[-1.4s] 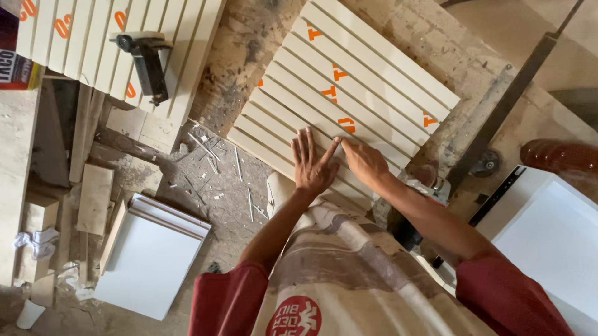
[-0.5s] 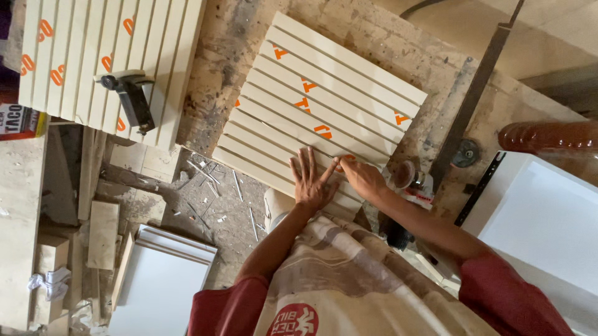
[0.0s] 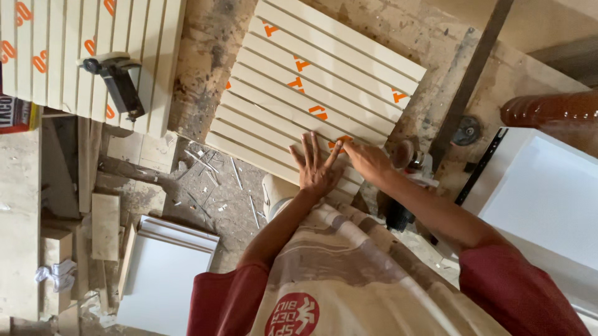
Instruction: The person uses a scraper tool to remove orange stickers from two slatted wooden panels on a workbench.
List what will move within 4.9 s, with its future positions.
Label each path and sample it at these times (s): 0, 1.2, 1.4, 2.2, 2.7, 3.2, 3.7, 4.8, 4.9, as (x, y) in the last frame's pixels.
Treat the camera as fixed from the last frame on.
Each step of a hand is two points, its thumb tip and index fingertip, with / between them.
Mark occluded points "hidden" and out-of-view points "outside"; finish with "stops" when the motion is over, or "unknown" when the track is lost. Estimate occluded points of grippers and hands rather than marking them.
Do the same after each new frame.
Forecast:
metal L-shaped scraper tool: (397, 170) (416, 190) (410, 198) (374, 184) (378, 178) (384, 178) (389, 184) (377, 180) (359, 174)
cream slatted panel with orange T marks: (316, 98) (316, 98) (317, 97) (295, 87) stops
left hand: (342, 170)/(341, 142) (364, 194)/(368, 164) (361, 206)/(370, 184) (322, 162)/(330, 133) (326, 164)/(336, 138) (334, 163)/(338, 139) (336, 168)/(340, 145) (255, 107)/(252, 95) (246, 95)/(248, 74)
right hand: (351, 155)/(346, 146) (377, 167)/(367, 151) (371, 171)/(377, 164) (340, 152)/(340, 150) (344, 155)/(341, 149) (350, 155)/(340, 143) (357, 160)/(343, 145) (344, 147)/(352, 139) (323, 142)/(334, 133)

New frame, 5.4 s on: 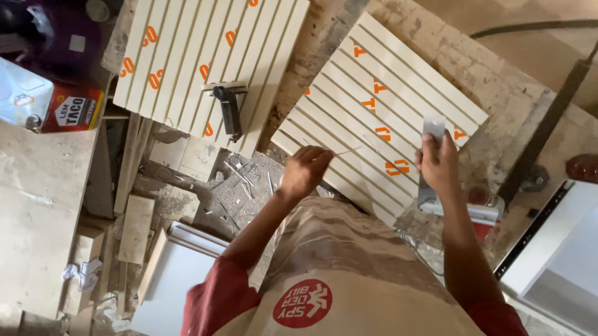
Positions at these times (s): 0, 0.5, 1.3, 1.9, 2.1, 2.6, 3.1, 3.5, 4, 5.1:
metal L-shaped scraper tool: (430, 182) (365, 144) (357, 128) (359, 108) (361, 110) (358, 104) (403, 151) (408, 198) (379, 119) (369, 126)
left hand: (330, 159)/(332, 159) (307, 121)/(286, 108) (312, 110)/(303, 108) (309, 113)/(303, 103) (308, 112)/(302, 102) (314, 110)/(305, 104) (307, 101)/(304, 111) (298, 135)/(288, 92) (323, 115)/(311, 92) (319, 122)/(307, 91)
right hand: (426, 136)/(425, 143) (324, 116)/(327, 118) (326, 106)/(325, 114) (324, 101)/(328, 114) (321, 98)/(326, 110) (322, 100)/(327, 109) (357, 122)/(366, 134) (386, 153)/(391, 156) (326, 104)/(321, 91) (327, 106)/(321, 97)

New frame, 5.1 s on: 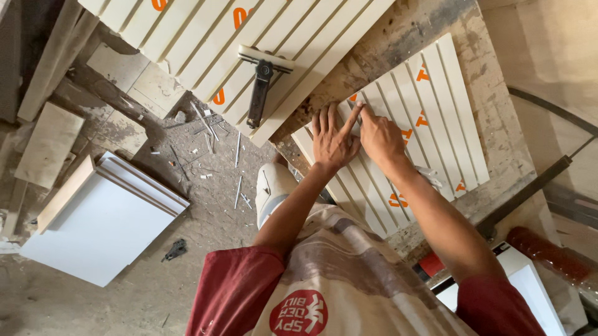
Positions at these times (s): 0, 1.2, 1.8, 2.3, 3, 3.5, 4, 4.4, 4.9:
metal L-shaped scraper tool: (402, 163) (403, 177) (400, 182) (398, 178) (408, 183) (403, 185) (401, 186) (400, 192) (406, 196)
left hand: (351, 136)/(360, 103) (350, 136)/(367, 115) (355, 137)/(372, 122) (356, 140)/(371, 120) (360, 147)/(373, 124) (360, 147)/(368, 121) (361, 149)/(368, 125) (357, 151)/(371, 128) (358, 151)/(376, 133)
right hand: (366, 123)/(363, 108) (372, 137)/(369, 119) (373, 140)/(370, 124) (373, 135)/(369, 119) (372, 139)/(370, 126) (372, 142)/(371, 129) (371, 143)/(369, 129) (373, 147)/(372, 134) (380, 153)/(376, 137)

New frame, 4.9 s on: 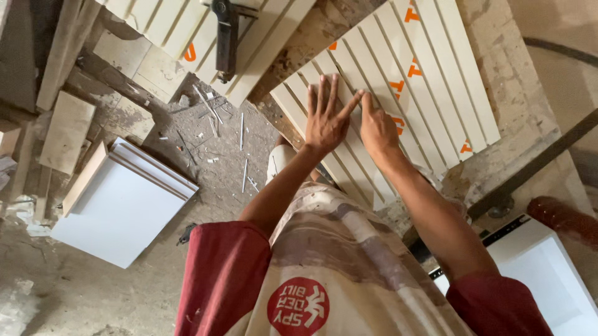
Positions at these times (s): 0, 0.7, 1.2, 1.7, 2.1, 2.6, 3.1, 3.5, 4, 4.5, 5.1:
metal L-shaped scraper tool: (400, 161) (405, 177) (401, 179) (406, 183) (417, 189) (413, 183) (416, 188) (416, 191) (420, 191) (433, 213) (438, 242)
left hand: (347, 115)/(362, 90) (355, 130)/(370, 105) (359, 139)/(371, 114) (360, 143)/(377, 119) (365, 154)/(384, 128) (372, 152)/(380, 123) (372, 155)/(382, 128) (372, 157)/(384, 132) (375, 156)/(384, 132) (381, 154)/(381, 128) (390, 236)/(415, 197)
right hand: (370, 115)/(366, 98) (376, 125)/(373, 107) (375, 130)/(372, 113) (380, 135)/(377, 117) (387, 144)/(382, 128) (380, 138)/(376, 121) (385, 144)/(381, 127) (385, 146)/(383, 131) (386, 148)/(384, 132) (411, 170)/(414, 159) (465, 213)/(464, 209)

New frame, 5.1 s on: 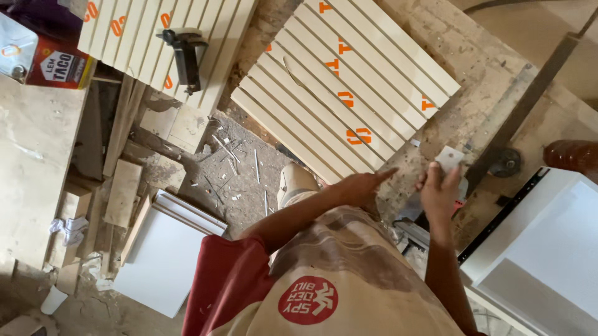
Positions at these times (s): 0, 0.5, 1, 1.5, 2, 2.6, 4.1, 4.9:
metal L-shaped scraper tool: (420, 203) (399, 189) (351, 155) (367, 159) (379, 156) (380, 165) (380, 169) (399, 180)
thin curled laminate strip: (292, 75) (289, 72) (290, 83) (289, 90) (239, 150) hidden hidden hidden
left hand: (380, 215)/(394, 169) (303, 86)/(294, 85) (288, 104)/(294, 93) (293, 101)/(295, 100) (252, 182)/(256, 164) (329, 134)/(337, 104) (338, 140)/(345, 114) (354, 158)/(356, 128)
right hand: (434, 163)/(438, 163) (405, 152)/(407, 151) (328, 112)/(335, 109) (350, 119)/(358, 111) (343, 124)/(342, 117) (350, 128)/(349, 126) (349, 135)/(349, 129) (362, 148)/(357, 137)

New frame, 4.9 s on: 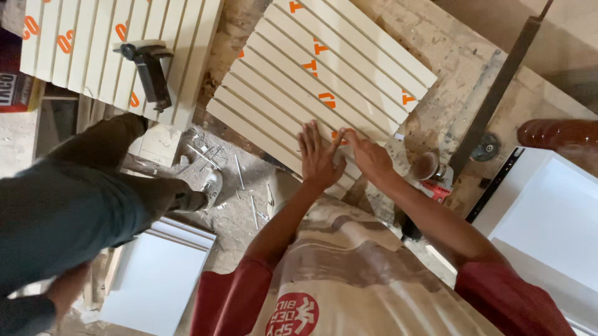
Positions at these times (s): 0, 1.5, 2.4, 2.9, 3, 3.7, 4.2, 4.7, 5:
metal L-shaped scraper tool: (392, 177) (403, 189) (403, 198) (350, 128) (331, 119) (296, 97) (298, 97) (297, 93) (291, 81)
left hand: (344, 158)/(344, 128) (368, 183)/(363, 142) (372, 189)/(378, 151) (299, 116)/(283, 86) (287, 107)/(270, 77) (265, 94)/(248, 57) (267, 97)/(249, 58) (267, 97)/(249, 57) (268, 101)/(244, 54)
right hand: (352, 148)/(346, 137) (378, 157)/(369, 148) (390, 168)/(381, 150) (297, 112)/(296, 106) (286, 94)/(285, 92) (262, 73)/(264, 78) (262, 71)/(265, 76) (262, 69)/(264, 74) (250, 61)/(257, 68)

